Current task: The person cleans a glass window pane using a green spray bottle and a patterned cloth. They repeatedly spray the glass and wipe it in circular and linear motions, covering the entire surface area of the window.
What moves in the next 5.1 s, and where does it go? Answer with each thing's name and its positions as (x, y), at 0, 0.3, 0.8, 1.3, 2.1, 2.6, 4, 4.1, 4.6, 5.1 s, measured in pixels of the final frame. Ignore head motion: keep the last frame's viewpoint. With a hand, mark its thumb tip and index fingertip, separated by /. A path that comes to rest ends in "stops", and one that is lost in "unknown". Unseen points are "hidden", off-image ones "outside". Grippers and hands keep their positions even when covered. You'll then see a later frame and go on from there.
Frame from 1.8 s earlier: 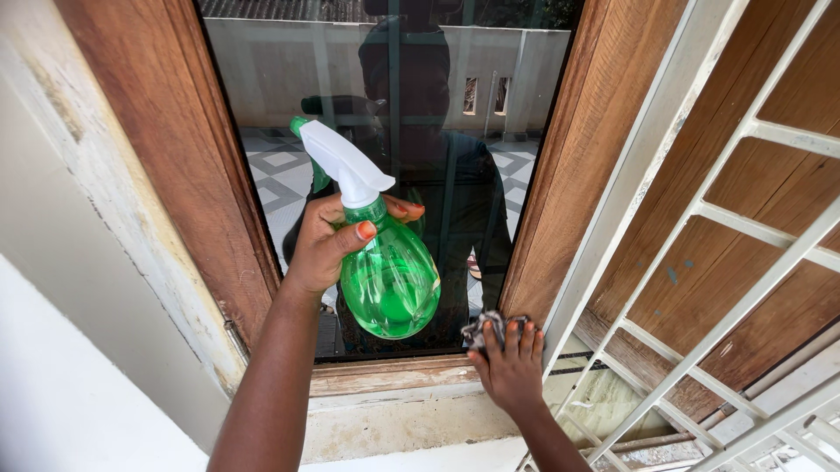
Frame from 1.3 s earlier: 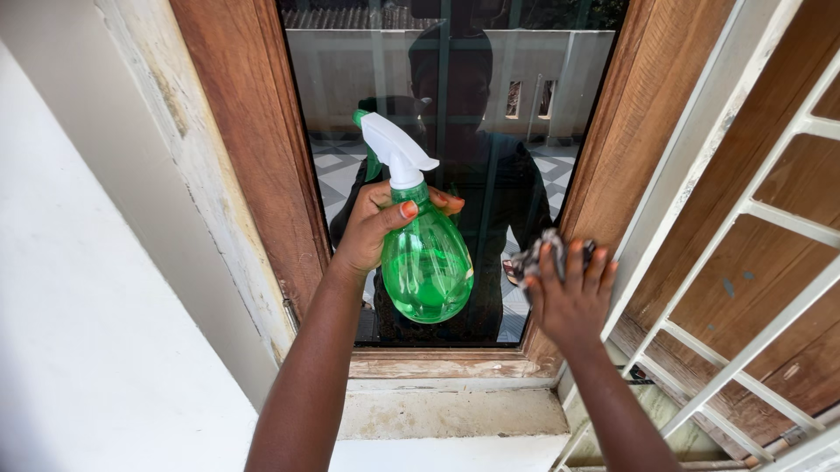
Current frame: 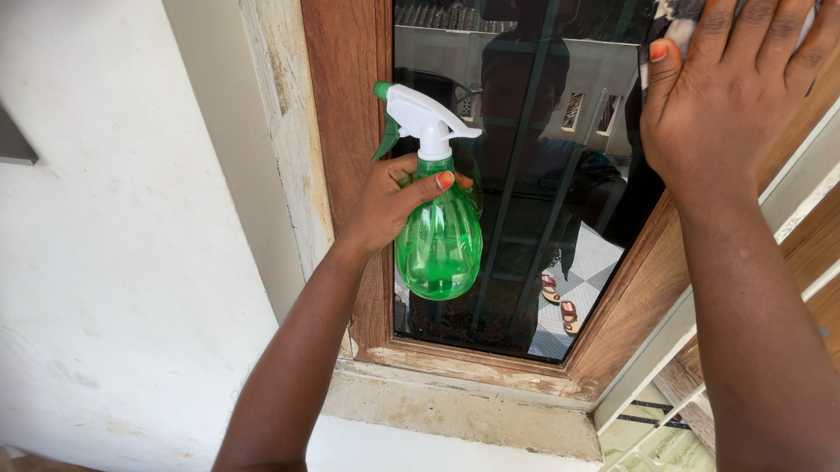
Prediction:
brown and white patterned cloth: (682, 20) (667, 90) (547, 294) (531, 302) (618, 77) (498, 335) (522, 240) (513, 289) (559, 257) (546, 303)
right hand: (662, 36)/outside (618, 122)/(684, 49) (520, 317)/(553, 281) (516, 317)/(532, 287) (564, 136)/(605, 69) (499, 364)/(480, 339) (495, 269)/(504, 233) (488, 312)/(489, 281) (563, 274)/(543, 258) (671, 42)/outside

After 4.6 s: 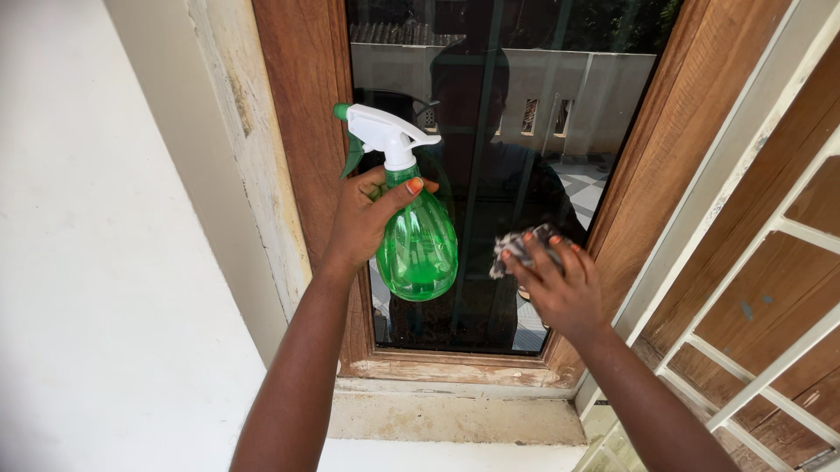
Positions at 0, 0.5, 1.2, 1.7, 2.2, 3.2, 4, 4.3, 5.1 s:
brown and white patterned cloth: (525, 252) (518, 296) (510, 346) (540, 205) (540, 204) (541, 203) (521, 241) (495, 344) (555, 31)
right hand: (530, 268)/(510, 255) (595, 51)/(592, 14) (514, 368)/(495, 342) (545, 226)/(523, 210) unknown

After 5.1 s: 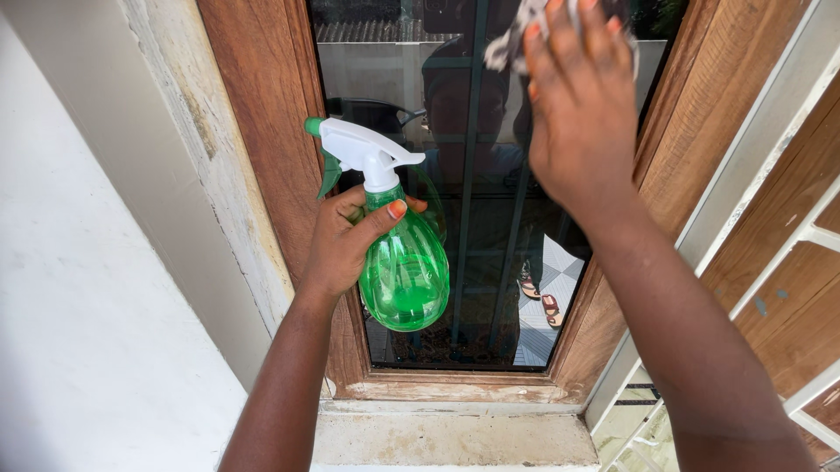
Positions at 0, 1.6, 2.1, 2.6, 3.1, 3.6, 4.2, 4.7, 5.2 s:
green spray bottle: (398, 245) (384, 229) (335, 262) (394, 230) (415, 233) (395, 228) (395, 234) stops
brown and white patterned cloth: (554, 33) hidden hidden hidden hidden hidden (507, 353) (526, 196) (503, 150)
left hand: (401, 204)/(411, 199) (376, 190)/(385, 191) (358, 191)/(372, 188) (386, 191)/(404, 188) (419, 197)/(425, 192) (403, 186)/(411, 187) (403, 190)/(413, 191) (400, 194)/(412, 199) (402, 199)/(411, 199)

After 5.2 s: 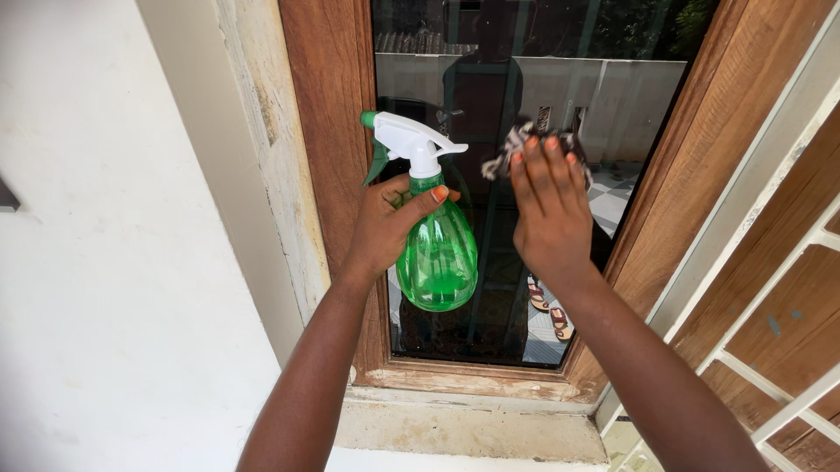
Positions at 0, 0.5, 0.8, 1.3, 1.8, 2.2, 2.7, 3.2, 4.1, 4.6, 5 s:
green spray bottle: (433, 229) (435, 226) (434, 225) (432, 228) (431, 228) (432, 229) (434, 229) (434, 227) (428, 213) (404, 121) (375, 94)
brown and white patterned cloth: (533, 153) (499, 331) (516, 330) (553, 310) (544, 192) (505, 310) (503, 274) (493, 153) outside outside outside
left hand: (443, 194)/(448, 195) (442, 188)/(450, 191) (442, 187)/(450, 190) (442, 188)/(449, 193) (440, 191)/(447, 193) (440, 193)/(448, 194) (441, 192)/(448, 194) (439, 188)/(448, 191) (433, 170)/(444, 180) (418, 62)/(419, 79) (368, 12)/(390, 43)
right hand: (533, 192)/(518, 156) (502, 360)/(496, 330) (526, 342)/(518, 317) (571, 310)/(577, 307) (546, 224)/(518, 180) (512, 330)/(484, 304) (511, 291)/(482, 265) (510, 164)/(468, 148) outside outside outside

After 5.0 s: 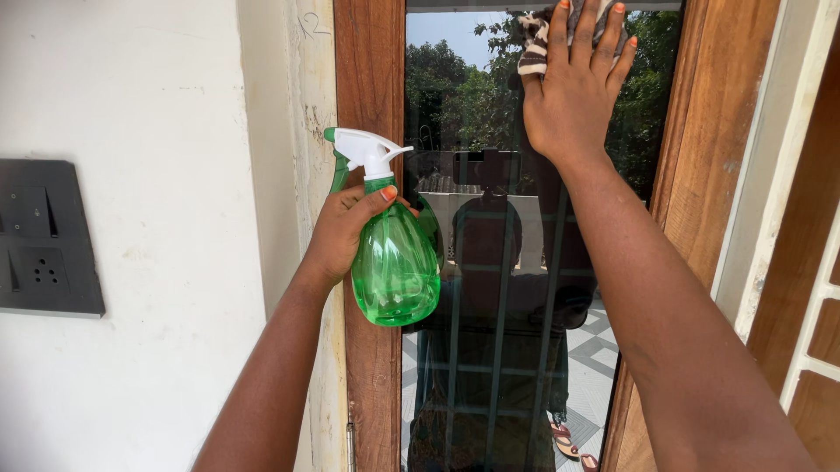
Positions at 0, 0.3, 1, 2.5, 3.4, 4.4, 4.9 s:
green spray bottle: (391, 241) (388, 242) (373, 283) (367, 312) (367, 316) stops
brown and white patterned cloth: (562, 33) (472, 85) (445, 253) (578, 308) (422, 176) (433, 398) (450, 293)
left hand: (390, 188)/(405, 206) (386, 190)/(402, 210) (384, 238)/(396, 252) (382, 272)/(393, 283) (379, 277)/(391, 285) stops
right hand: (528, 68)/(560, 7) (454, 137)/(455, 68) (455, 279)/(426, 235) (545, 338)/(572, 294) (415, 231)/(406, 170) (444, 413)/(416, 388) (465, 315)/(429, 292)

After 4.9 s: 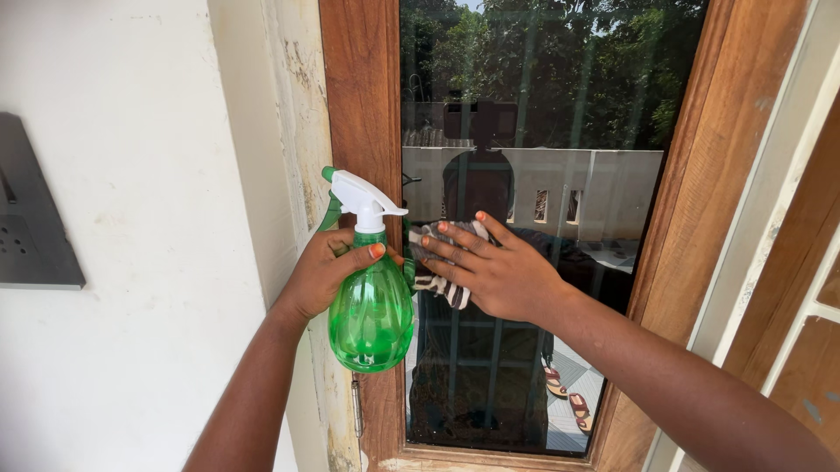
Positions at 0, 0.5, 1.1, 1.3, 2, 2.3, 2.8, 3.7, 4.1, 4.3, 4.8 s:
brown and white patterned cloth: (450, 260) (558, 155) (614, 224) (605, 272) (559, 183) (461, 171) (438, 321) (619, 208) (580, 346) (576, 377) (539, 206)
right hand: (466, 281)/(429, 260) (559, 189)/(539, 140) (599, 256)/(613, 206) (585, 302)/(601, 254) (533, 210)/(558, 164) (461, 215)/(454, 158) (444, 341)/(420, 312) (603, 247)/(612, 194) (562, 371)/(576, 331) (565, 405)/(573, 362) (515, 238)/(536, 192)

